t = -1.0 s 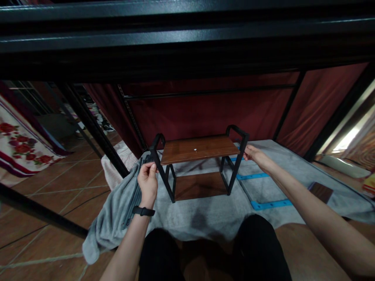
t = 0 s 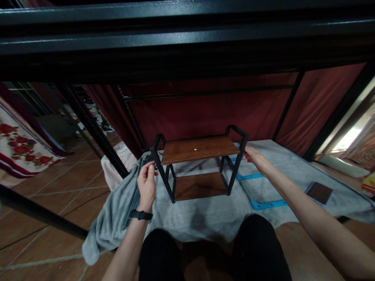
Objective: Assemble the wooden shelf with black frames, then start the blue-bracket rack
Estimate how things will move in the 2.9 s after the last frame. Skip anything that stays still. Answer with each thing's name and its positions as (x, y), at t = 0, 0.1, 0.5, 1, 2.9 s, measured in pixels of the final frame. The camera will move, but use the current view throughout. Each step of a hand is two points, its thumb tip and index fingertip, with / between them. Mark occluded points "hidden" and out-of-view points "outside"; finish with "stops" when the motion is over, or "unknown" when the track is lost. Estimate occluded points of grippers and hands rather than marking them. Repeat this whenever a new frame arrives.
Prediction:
left hand: (152, 167)/(154, 163) (154, 167)/(155, 163) (159, 168)/(155, 163) (159, 171)/(152, 162) (171, 190)/(165, 180)
right hand: (243, 146)/(242, 153) (243, 146)/(241, 153) (243, 147)/(241, 155) (243, 154)/(240, 156) (228, 191)/(229, 192)

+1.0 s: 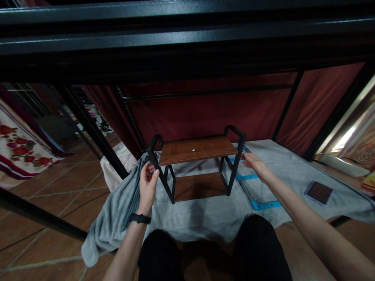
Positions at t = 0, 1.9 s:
left hand: (158, 171)/(151, 163) (171, 190)/(165, 181)
right hand: (243, 154)/(240, 156) (228, 191)/(229, 192)

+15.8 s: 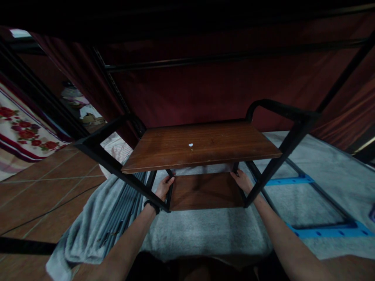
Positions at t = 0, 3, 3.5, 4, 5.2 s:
left hand: (176, 178)/(175, 176) (144, 129)/(144, 132) (142, 128)/(142, 134) (143, 130)/(142, 129) (112, 171)/(127, 171)

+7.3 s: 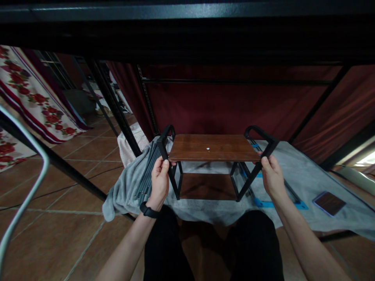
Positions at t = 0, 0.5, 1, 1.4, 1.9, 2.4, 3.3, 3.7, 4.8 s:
left hand: (168, 159)/(169, 154) (170, 165)/(168, 159) (165, 166)/(161, 157) (154, 165)/(156, 160) (181, 206)/(181, 214) (205, 227)/(210, 225) (170, 191)/(169, 193) (177, 190)/(174, 194) (178, 195)/(176, 199)
right hand: (264, 158)/(259, 153) (266, 162)/(264, 157) (268, 164)/(267, 157) (276, 169)/(274, 165) (239, 212)/(238, 217) (227, 217)/(223, 222) (253, 196)/(252, 195) (241, 190)/(242, 193) (242, 197)/(241, 198)

